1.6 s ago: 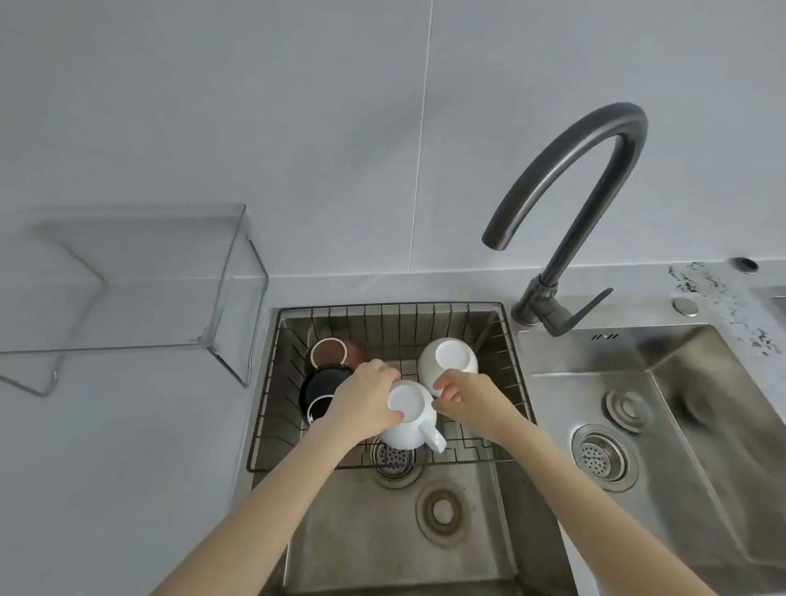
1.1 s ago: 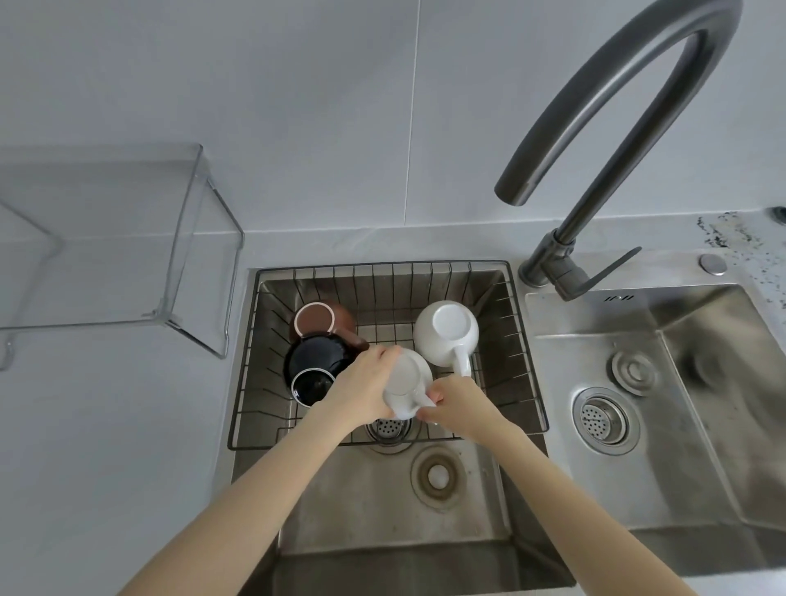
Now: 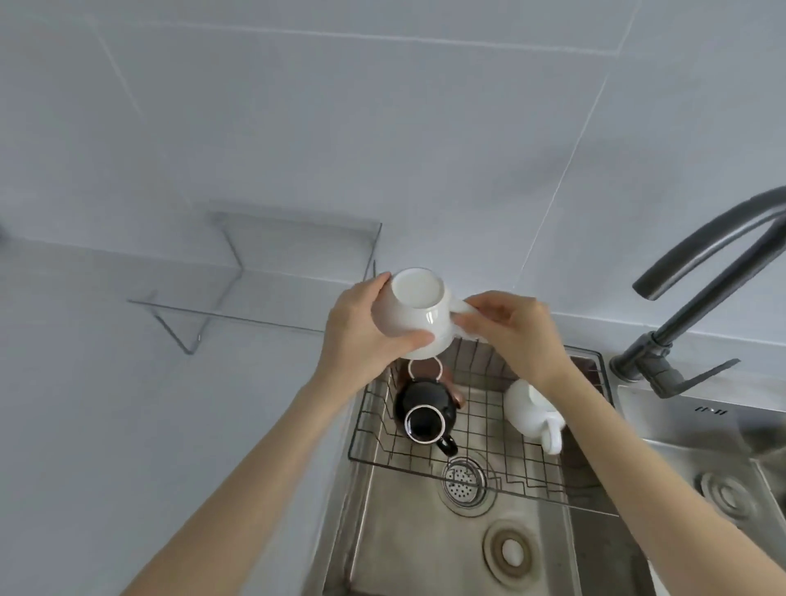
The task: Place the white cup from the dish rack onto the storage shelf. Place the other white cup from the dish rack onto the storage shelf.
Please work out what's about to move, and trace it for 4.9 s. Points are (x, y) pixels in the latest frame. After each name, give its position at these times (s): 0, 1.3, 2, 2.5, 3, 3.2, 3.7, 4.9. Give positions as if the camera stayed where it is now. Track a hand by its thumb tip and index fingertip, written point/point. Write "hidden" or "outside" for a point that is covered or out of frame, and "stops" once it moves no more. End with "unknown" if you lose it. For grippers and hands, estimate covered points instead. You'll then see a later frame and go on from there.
white cup: (415, 313) (224, 223) stops
white cup: (534, 408) (534, 408) (534, 408) (534, 408) (538, 406) (539, 408) (533, 396) (215, 242)
left hand: (435, 340)/(392, 272) (233, 234)/(218, 206) (316, 232)/(296, 187) (513, 376)/(508, 331) (527, 420)/(531, 367) (533, 425)/(537, 371) (533, 412)/(527, 360) (212, 262)/(181, 216)
right hand: (456, 315)/(454, 313) (244, 218)/(245, 224) (336, 218)/(336, 203) (557, 354)/(553, 346) (550, 431)/(562, 434) (551, 426)/(557, 433) (557, 415)/(557, 416) (245, 239)/(246, 246)

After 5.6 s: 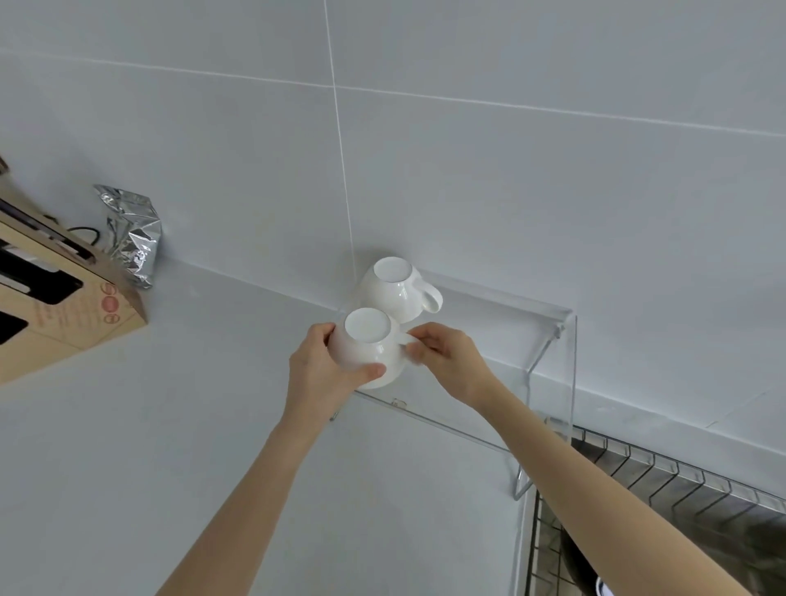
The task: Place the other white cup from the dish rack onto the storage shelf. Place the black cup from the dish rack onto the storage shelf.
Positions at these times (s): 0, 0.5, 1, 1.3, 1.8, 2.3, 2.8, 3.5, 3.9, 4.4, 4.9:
black cup: (583, 565) (583, 565) (583, 565) (583, 565) (609, 560) (597, 557) (643, 520) (519, 319) (499, 325) (499, 324) (518, 325)
left hand: (383, 370)/(343, 329) (385, 367)/(348, 336) (433, 358)/(407, 300) (649, 464)/(645, 416) outside/(609, 515) (631, 586)/(609, 511) (678, 546)/(632, 480) (520, 296)/(500, 323) (497, 297)/(479, 322) (499, 292)/(484, 307) (544, 302)/(524, 285)
right hand: (408, 346)/(404, 347) (406, 343)/(397, 338) (510, 343)/(500, 322) (691, 431)/(682, 411) outside outside (735, 582)/(720, 569) (583, 319)/(573, 315) (551, 318)/(542, 315) (549, 315)/(542, 314) (614, 318)/(602, 307)

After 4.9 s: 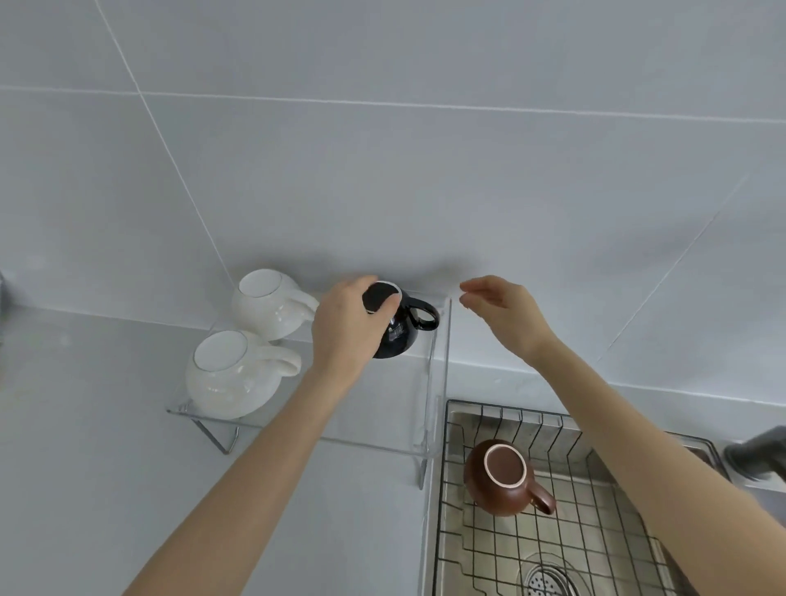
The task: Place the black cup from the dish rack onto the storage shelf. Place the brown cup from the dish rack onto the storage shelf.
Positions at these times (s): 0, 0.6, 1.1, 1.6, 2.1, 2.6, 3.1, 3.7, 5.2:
black cup: (391, 320) (374, 315) stops
brown cup: (500, 477) (500, 477) (503, 475) (504, 478) (531, 421) (435, 360) (351, 385) (354, 391) (352, 393)
left hand: (395, 295)/(379, 280) (532, 480)/(519, 419) (505, 506)/(493, 436) (516, 506)/(500, 445) (551, 448)/(527, 385) (455, 386)/(427, 313) (360, 403)/(338, 347) (363, 407)/(341, 353) (323, 377)/(291, 317)
right hand: (466, 297)/(456, 289) (558, 451)/(545, 439) (527, 499)/(530, 476) (530, 496)/(531, 488) (564, 435)/(572, 426) (481, 374)/(490, 368) (387, 391)/(391, 382) (389, 394)/(393, 386) (356, 353)/(358, 326)

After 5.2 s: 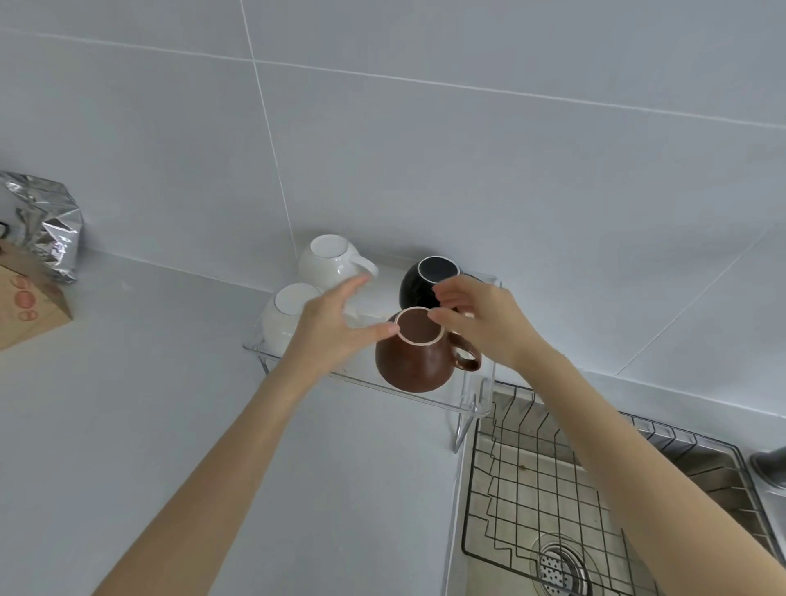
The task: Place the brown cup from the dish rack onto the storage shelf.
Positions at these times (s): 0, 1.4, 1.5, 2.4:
left hand: (400, 329)/(372, 274) (298, 333)/(298, 286) stops
right hand: (431, 312)/(432, 290) (342, 326)/(350, 327) stops

